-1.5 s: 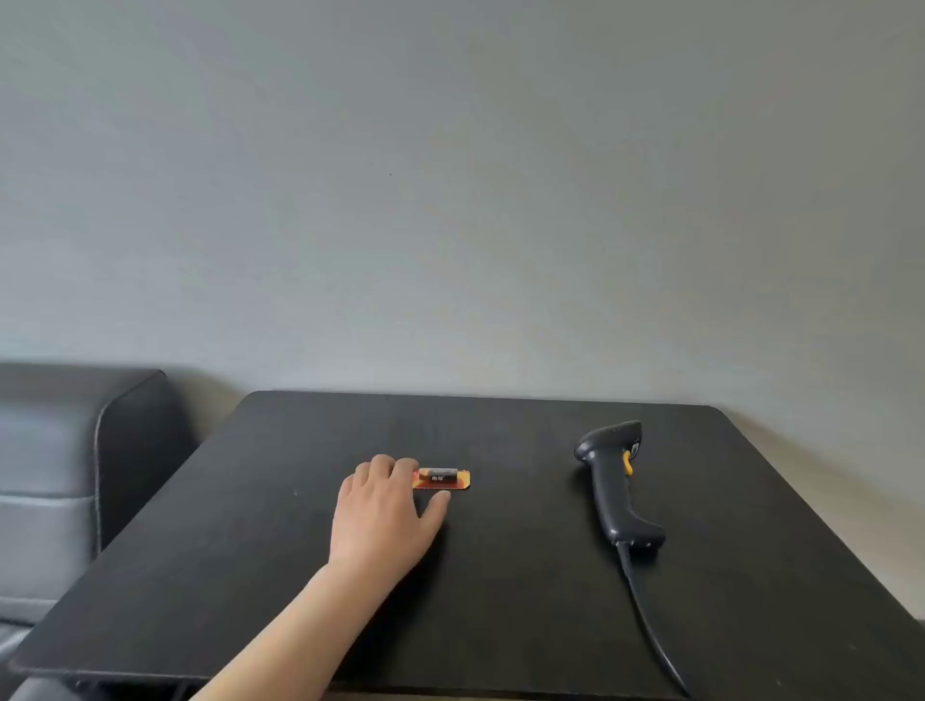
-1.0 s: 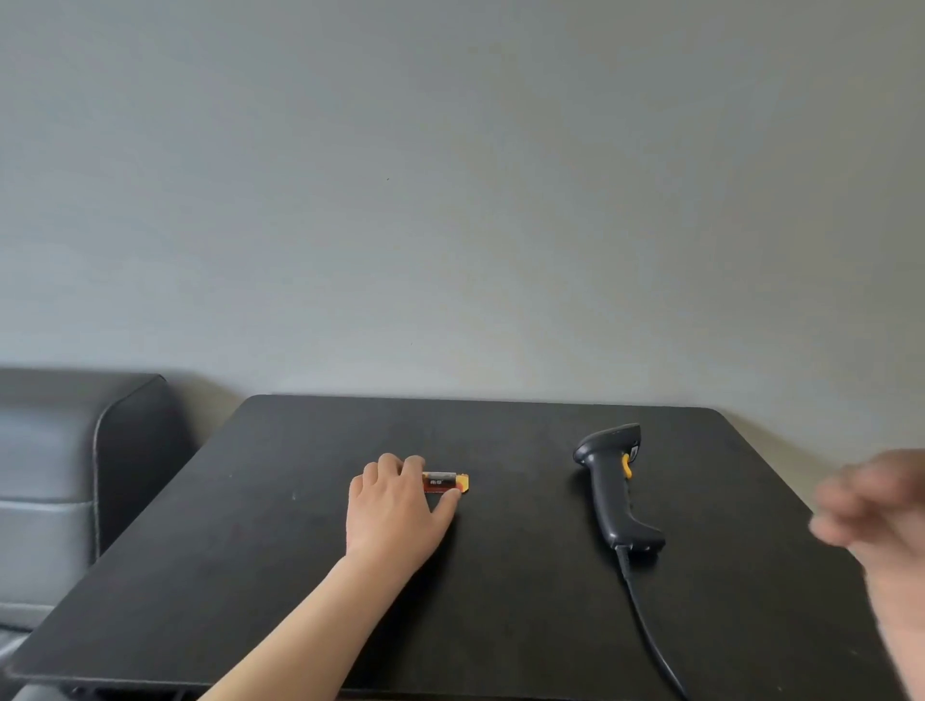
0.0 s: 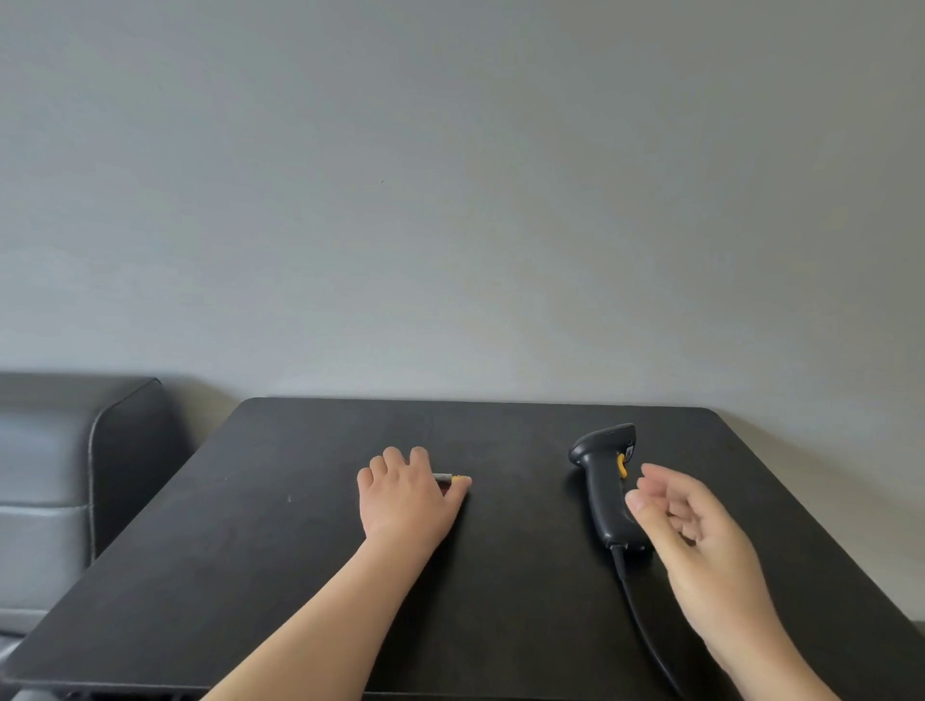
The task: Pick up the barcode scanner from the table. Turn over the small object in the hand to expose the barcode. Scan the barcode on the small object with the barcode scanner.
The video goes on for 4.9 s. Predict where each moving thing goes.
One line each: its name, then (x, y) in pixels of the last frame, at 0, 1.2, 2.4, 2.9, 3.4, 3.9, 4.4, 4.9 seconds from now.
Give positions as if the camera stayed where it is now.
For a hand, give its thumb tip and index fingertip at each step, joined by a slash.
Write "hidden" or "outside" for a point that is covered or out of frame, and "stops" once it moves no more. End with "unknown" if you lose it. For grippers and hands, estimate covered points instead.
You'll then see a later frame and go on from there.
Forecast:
battery in orange blister pack: (441, 483) (436, 456) (424, 431) (423, 428) (424, 427) (420, 432) (414, 431) (410, 434)
black corded barcode scanner: (606, 489) (604, 481) (603, 470) (616, 484) (638, 495) (655, 493) (642, 490) (629, 488)
left hand: (464, 472)/(420, 471) (451, 443)/(427, 444) (421, 422)/(422, 431) (413, 426)/(423, 426) (411, 427)/(426, 423) (403, 431)/(424, 426) (396, 428)/(418, 424) (391, 431)/(415, 428)
right hand: (633, 500)/(636, 475) (574, 475)/(629, 459) (588, 450)/(579, 473) (590, 451)/(584, 494) (600, 461)/(588, 501) (617, 454)/(587, 485) (608, 454)/(577, 487) (592, 448)/(572, 490)

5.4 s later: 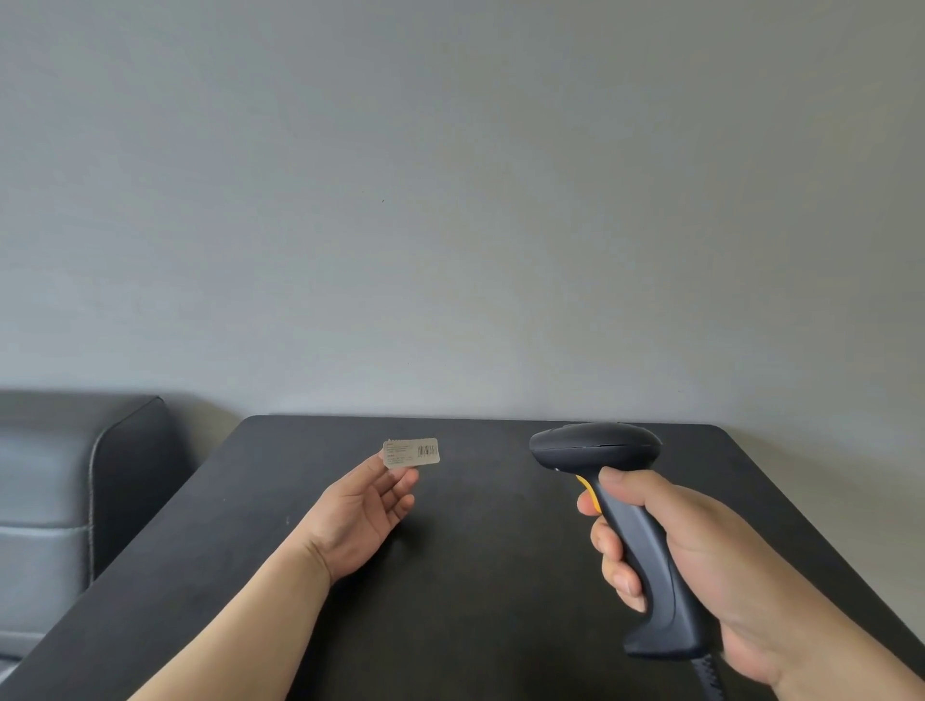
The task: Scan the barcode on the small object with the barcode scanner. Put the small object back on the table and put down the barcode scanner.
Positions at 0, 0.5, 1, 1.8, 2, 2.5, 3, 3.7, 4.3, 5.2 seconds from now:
battery in orange blister pack: (410, 452) (409, 456) (402, 454) (412, 436) (423, 427) (439, 426) (447, 435) (455, 438) (450, 442) (441, 444)
black corded barcode scanner: (632, 523) (633, 508) (631, 466) (620, 490) (621, 495) (619, 505) (620, 507) (621, 505) (620, 506) (621, 516)
left hand: (389, 452)/(414, 448) (387, 455)/(413, 450) (381, 451)/(405, 448) (409, 425)/(409, 434) (424, 415)/(414, 426) (453, 419)/(435, 424) (458, 430)/(434, 435) (459, 433)/(438, 433) (460, 436)/(430, 434) (432, 507)/(408, 467)
right hand: (594, 484)/(574, 525) (632, 476)/(605, 534) (601, 447)/(644, 438) (594, 473)/(645, 477) (595, 475)/(646, 481) (590, 489)/(641, 490) (589, 485)/(639, 490) (589, 489)/(640, 493) (589, 489)/(641, 495) (590, 502)/(641, 487)

